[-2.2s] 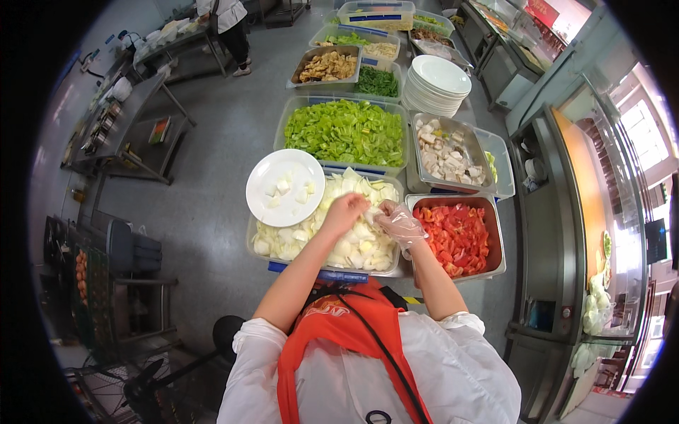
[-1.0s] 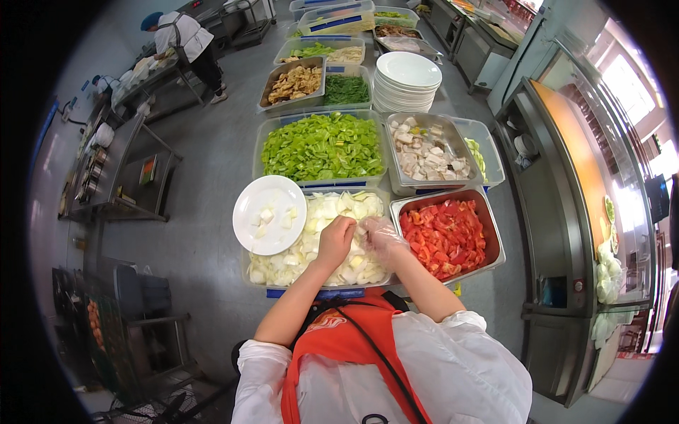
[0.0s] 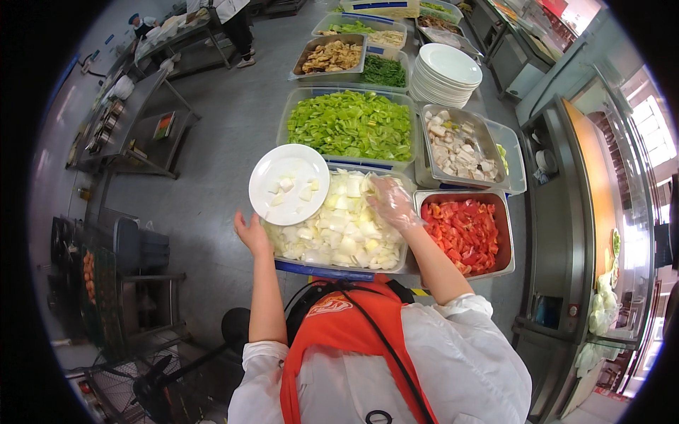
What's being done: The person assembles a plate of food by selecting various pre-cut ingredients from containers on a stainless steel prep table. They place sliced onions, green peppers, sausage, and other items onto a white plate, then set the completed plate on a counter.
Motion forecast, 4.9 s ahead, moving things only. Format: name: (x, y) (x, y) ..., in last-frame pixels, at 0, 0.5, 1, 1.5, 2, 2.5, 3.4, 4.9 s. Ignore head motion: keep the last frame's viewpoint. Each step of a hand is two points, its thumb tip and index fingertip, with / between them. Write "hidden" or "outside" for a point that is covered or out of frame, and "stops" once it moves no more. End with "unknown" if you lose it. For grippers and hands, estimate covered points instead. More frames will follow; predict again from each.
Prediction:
white plate: (289, 184) (292, 184) (298, 192) (327, 204) (320, 198) (280, 236) (168, 223) (214, 154)
handful of sliced onions: hidden (365, 205) (374, 200) (342, 193) (332, 201) (293, 238) (187, 230) (212, 176)
left hand: (256, 214)/(243, 210) (276, 215)/(271, 207) (284, 224)/(275, 209) (306, 233)/(300, 216) (298, 235)/(289, 218) (267, 281)/(257, 265) (178, 262)/(173, 253) (199, 182)/(201, 179)
right hand: (369, 202)/(373, 177) (367, 228)/(358, 197) (366, 208)/(366, 193) (343, 184)/(342, 177) (354, 187)/(358, 169) (323, 143)/(322, 133) (260, 160)/(264, 154) (288, 181)/(288, 180)

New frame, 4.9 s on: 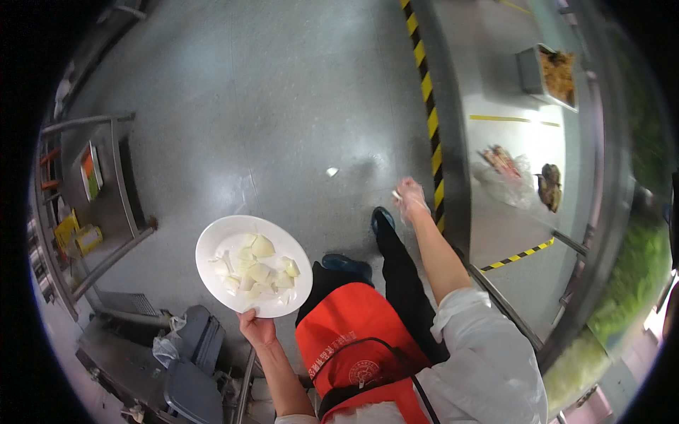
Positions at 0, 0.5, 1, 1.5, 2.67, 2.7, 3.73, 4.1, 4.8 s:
white plate: (255, 266) (241, 292) (249, 295) (242, 282) outside outside outside outside outside
handful of sliced onions: (256, 268) (243, 294) (249, 296) (245, 283) outside outside outside outside outside
left hand: (252, 311)/(239, 286) (243, 341)/(227, 312) (254, 329)/(242, 311) (233, 340)/(221, 310) outside outside outside outside outside
right hand: (397, 188)/(396, 186) (355, 212)/(355, 201) (328, 175)/(330, 169) (409, 274)/(405, 273) (609, 357)/(612, 348) (614, 350)/(616, 341) (616, 316)/(615, 310) (634, 318)/(634, 310) (626, 317)/(624, 313)

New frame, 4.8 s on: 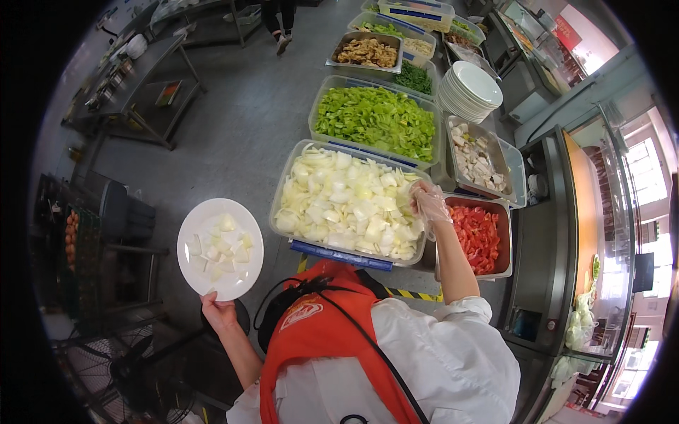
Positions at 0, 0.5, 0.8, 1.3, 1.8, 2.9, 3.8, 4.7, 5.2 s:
white plate: (220, 249) (224, 238) (258, 217) (310, 207) (348, 209) (325, 193) (370, 152) (362, 157) (378, 150)
handful of sliced onions: (223, 247) (229, 236) (261, 215) (313, 207) (342, 211) (326, 193) (363, 162) (360, 166) hidden
handful of sliced onions: hidden hidden (370, 190) (386, 191) (365, 184) (329, 179) hidden hidden hidden
handful of chopped green peppers: hidden hidden hidden hidden hidden (416, 128) (375, 136) (365, 150) (380, 144)
left hand: (215, 294)/(203, 278) (213, 282)/(203, 262) (236, 261)/(228, 240) (281, 241)/(275, 223) (313, 235)/(310, 212) (300, 227)/(291, 206) (348, 178)/(338, 162) (342, 184)/(331, 170) (357, 173)/(347, 160)
right hand: (415, 190)/(409, 188) (402, 200)/(404, 183) (361, 201)/(366, 175) (382, 197)/(384, 180) (358, 192)/(362, 178) (399, 139)/(413, 111) (374, 144)/(371, 125) (402, 140)/(401, 129) (398, 134)/(397, 115)

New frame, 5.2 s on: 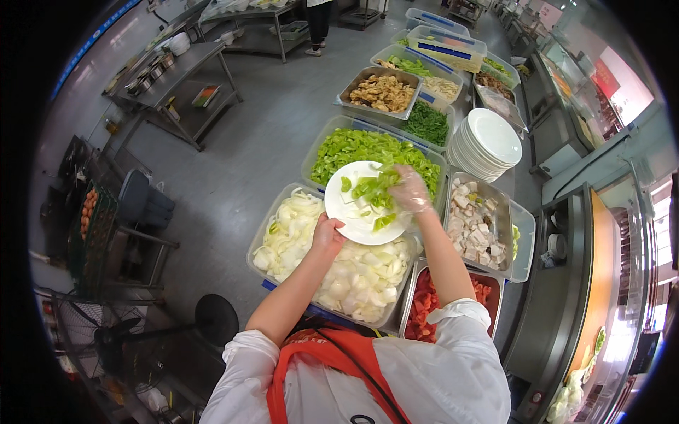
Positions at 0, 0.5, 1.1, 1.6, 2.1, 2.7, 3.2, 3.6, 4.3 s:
white plate: (368, 202) (366, 208) (308, 244) (241, 281) (260, 280) (369, 324) (455, 351) (486, 344) (533, 287)
handful of chopped green peppers: (370, 197) (366, 210) (309, 245) (241, 282) (250, 286) (368, 327) (449, 357) (487, 347) (534, 289)
handful of chopped green peppers: (388, 180) (374, 199) (314, 235) (245, 272) (262, 287) (379, 320) (458, 349) (494, 339) (537, 281)
left hand: (340, 225)/(336, 208) (337, 234)/(332, 214) (281, 276)/(276, 256) (229, 314)/(221, 296) (228, 308)/(228, 282) (330, 355)/(326, 324) (419, 378)/(418, 354) (459, 372)/(456, 348) (520, 315)/(515, 300)
right hand: (389, 189)/(393, 167) (392, 197)/(387, 182) (377, 186)/(382, 186) (287, 218)/(287, 212) (245, 289)/(250, 265) (442, 347)/(451, 325) (482, 367)/(495, 350) (530, 357)/(544, 339) (566, 299)/(564, 291)

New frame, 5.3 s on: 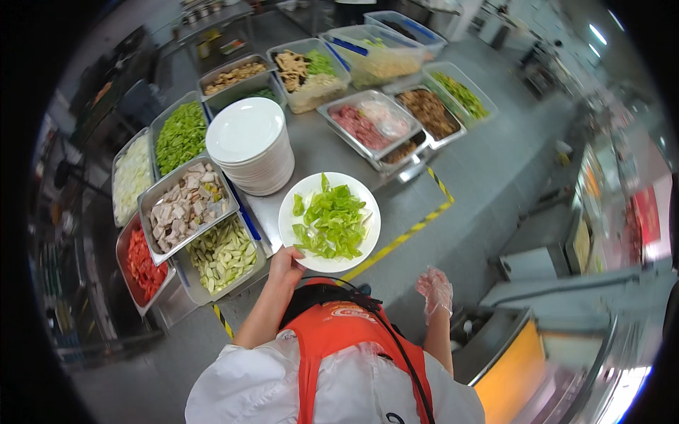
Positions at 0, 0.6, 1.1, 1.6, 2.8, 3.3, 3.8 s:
white plate: (329, 223) (326, 193) (332, 186) (337, 176) (339, 173) (341, 176) (342, 179)
handful of chopped green peppers: (329, 225) (325, 195) (331, 188) (338, 178) (340, 186) (347, 182) (348, 185)
handful of chopped green peppers: (337, 215) (331, 185) (332, 178) (336, 168) (350, 182) (351, 171) (351, 175)
handful of red sausage slices: (359, 125) (359, 125) (342, 128) (340, 117) (342, 126) (324, 161) (324, 163)
left hand: (300, 257)/(301, 238) (310, 231)/(303, 215) (341, 223)/(323, 215) (349, 210)/(332, 203) (339, 208)/(325, 197) (350, 213)/(331, 205) (352, 217)/(334, 209)
right hand: (430, 269)/(428, 269) (380, 150)/(380, 130) (349, 141)/(336, 132) (345, 124)/(340, 120) (354, 132)/(339, 126) (347, 117)/(344, 113) (343, 128)/(338, 124)

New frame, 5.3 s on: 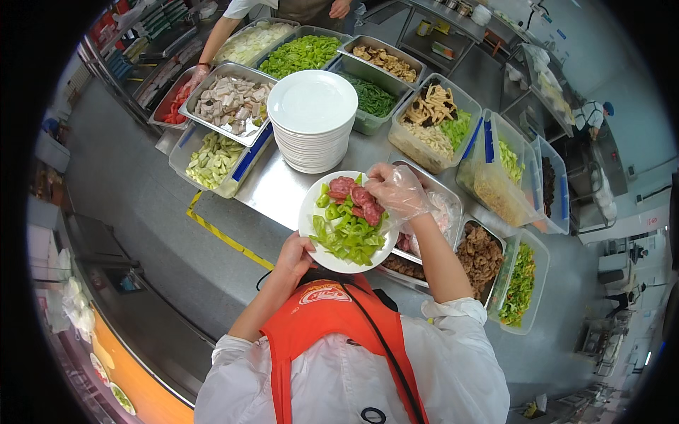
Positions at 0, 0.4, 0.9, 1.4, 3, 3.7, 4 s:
white plate: (349, 222) (351, 221) (350, 220) (348, 221) (319, 219) (336, 215) (343, 215)
handful of chopped green peppers: (345, 232) (346, 231) (345, 230) (344, 231) (315, 227) (332, 225) (338, 224)
handful of chopped green peppers: (356, 232) (358, 230) (357, 229) (355, 230) (327, 226) (344, 222) (350, 222)
handful of red sausage slices: (348, 194) (346, 191) (350, 192) (350, 193) (318, 190) (334, 188) (341, 186)
handful of red sausage slices: (370, 206) (365, 202) (372, 204) (373, 208) (339, 209) (356, 205) (365, 204)
red sausage slice: hidden hidden hidden hidden (394, 183) (377, 188) (388, 200)
left hand: (311, 248)/(319, 227) (313, 247)/(320, 224) (312, 247)/(320, 224) (309, 248)/(317, 227) (285, 251)/(290, 228) (300, 247)/(304, 227) (305, 245)/(311, 225)
right hand: (368, 186)/(372, 183) (360, 188)/(361, 181) (373, 176)/(371, 163) (384, 190)/(385, 179) (400, 182)/(403, 180) (380, 189)/(385, 183) (391, 196)/(393, 182)

